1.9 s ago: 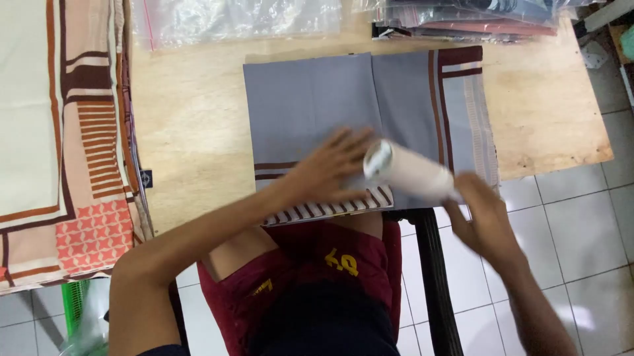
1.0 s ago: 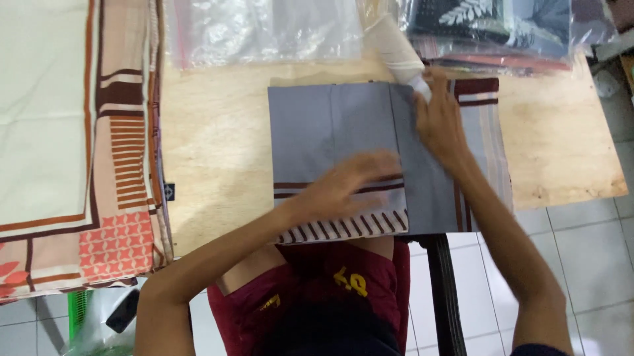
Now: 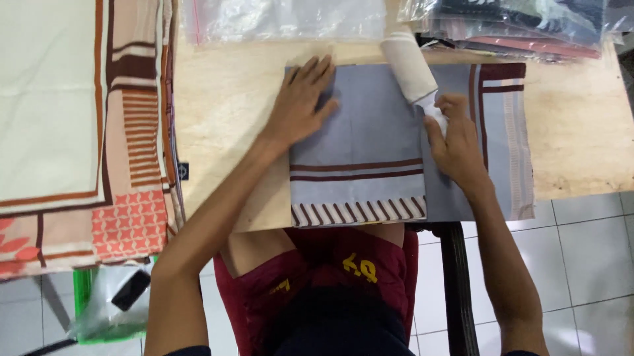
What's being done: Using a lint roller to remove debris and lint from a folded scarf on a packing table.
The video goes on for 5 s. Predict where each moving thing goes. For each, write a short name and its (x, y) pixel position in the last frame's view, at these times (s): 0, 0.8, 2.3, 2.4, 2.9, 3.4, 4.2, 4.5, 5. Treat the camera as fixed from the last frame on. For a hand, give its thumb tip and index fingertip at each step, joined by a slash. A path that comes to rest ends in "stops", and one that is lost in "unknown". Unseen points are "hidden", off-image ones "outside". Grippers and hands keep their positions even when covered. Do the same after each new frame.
white lint roller: (412, 71) (302, 246) (419, 192) (441, 186) (413, 172) (416, 160) (421, 127) (439, 119) (401, 210)
left hand: (339, 100)/(335, 63) (327, 104)/(331, 96) (382, 203)/(365, 158) (377, 204)/(373, 167) (413, 251)/(434, 213) (417, 241)/(435, 214) (427, 245)/(440, 216) (422, 185)/(426, 142) (409, 123)/(417, 118)
right hand: (428, 118)/(439, 107) (337, 265)/(333, 250) (426, 238)/(420, 233) (448, 235)/(454, 220) (441, 191)/(439, 180) (442, 181)/(447, 169) (446, 145)/(449, 138) (471, 140)/(468, 124) (434, 220)/(429, 209)

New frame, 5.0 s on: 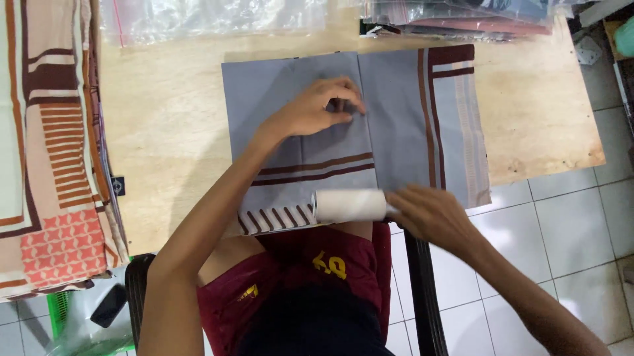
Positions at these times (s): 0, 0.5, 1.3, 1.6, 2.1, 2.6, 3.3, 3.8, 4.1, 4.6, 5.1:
white lint roller: (357, 206) (343, 75) (151, 56) (81, 67) (278, 86) (399, 48) (373, 33) (373, 33) (361, 107) (413, 118) (341, 145)
folded gray scarf with brown stripes: (358, 138) (358, 138) (331, 141) (296, 143) stops
left hand: (351, 117)/(359, 111) (248, 134)/(213, 119) (196, 186)/(193, 166) (158, 194)/(140, 174) (312, 236)/(313, 210) (322, 231)/(306, 221) (320, 228)/(310, 220) (331, 233)/(324, 204) (336, 233)/(335, 179) (335, 230)/(338, 178) (313, 241)/(318, 191)
right hand: (390, 214)/(384, 202) (369, 100)/(373, 98) (208, 63)/(199, 62) (155, 70)/(133, 61) (307, 103)/(310, 101) (404, 70)/(422, 66) (413, 56)/(411, 54) (399, 60)/(402, 40) (382, 138)/(387, 127) (419, 153)/(430, 157) (372, 173)/(374, 157)

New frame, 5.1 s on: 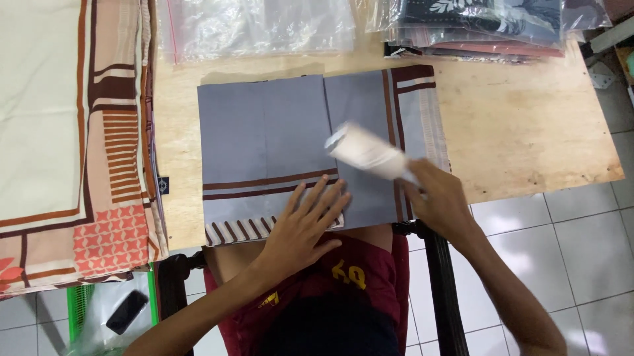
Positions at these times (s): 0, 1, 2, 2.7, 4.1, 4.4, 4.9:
white lint roller: (371, 154) (270, 126) (208, 79) (239, 184) (387, 97) (369, 205) (355, 203)
left hand: (344, 243)/(352, 194) (314, 225)/(324, 188) (277, 217)/(279, 178) (247, 110)/(251, 119) (335, 232)/(344, 215) (344, 228)/(345, 222) (331, 235)/(337, 187)
right hand: (400, 181)/(402, 166) (309, 131)/(306, 119) (248, 83)/(244, 77) (281, 184)/(273, 178) (388, 158)/(382, 150) (369, 246)/(365, 242) (358, 241)/(346, 249)

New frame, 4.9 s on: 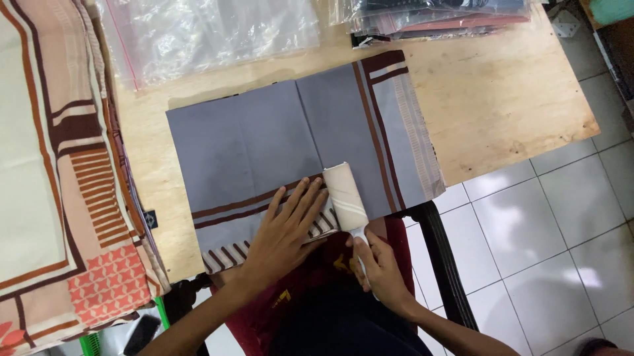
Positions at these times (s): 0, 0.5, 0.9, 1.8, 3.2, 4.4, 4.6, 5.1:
white lint roller: (347, 202) (428, 184) (351, 152) (316, 102) (386, 96) (426, 114) (385, 142) (443, 139)
left hand: (328, 238)/(326, 191) (330, 238)/(328, 190) (319, 170)/(296, 111) (309, 150)/(280, 90) (310, 149)/(279, 91) (315, 167)/(292, 101) (316, 173)/(293, 103) (317, 177)/(294, 102)
right hand: (356, 239)/(346, 248) (428, 220)/(416, 224) (363, 192)/(372, 188) (333, 138)/(335, 133) (389, 144)/(395, 134) (423, 151)/(432, 145) (386, 188)/(397, 180) (439, 178)/(449, 174)

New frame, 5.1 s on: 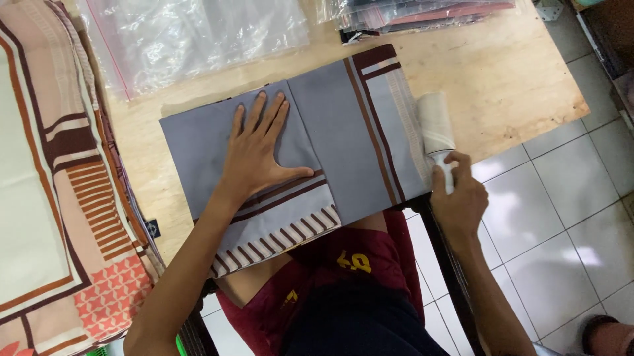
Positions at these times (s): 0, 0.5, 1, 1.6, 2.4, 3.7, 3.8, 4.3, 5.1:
white lint roller: (437, 131) (373, 177) (350, 211) (379, 193) (363, 200) (395, 188) (348, 206) (448, 164) (389, 96)
left hand: (317, 176)/(289, 103) (314, 174)/(287, 100) (313, 176)/(287, 100) (318, 180)/(294, 105) (321, 197)/(307, 118) (321, 203)/(305, 122) (322, 203)/(305, 121) (317, 198)/(302, 119) (303, 161)/(272, 102)
right hand: (436, 169)/(446, 164) (386, 216)/(391, 206) (366, 254)/(372, 239) (388, 236)/(398, 219) (373, 246)/(380, 235) (395, 228)/(405, 219) (361, 247)/(365, 236) (443, 207)/(453, 199) (389, 136)/(395, 129)

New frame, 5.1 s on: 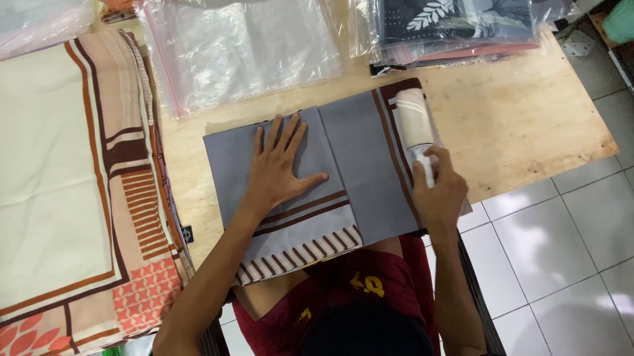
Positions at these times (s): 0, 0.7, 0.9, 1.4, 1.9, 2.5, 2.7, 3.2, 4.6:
white lint roller: (416, 125) (440, 97) (431, 107) (404, 102) (345, 130) (411, 107) (337, 131) (410, 98) (409, 100)
right hand: (414, 162)/(421, 155) (440, 131)/(446, 123) (430, 150)/(437, 141) (406, 141)/(412, 131) (359, 162)/(366, 151) (409, 147)/(421, 139) (348, 162)/(356, 153) (412, 136)/(424, 130) (409, 135)/(420, 130)

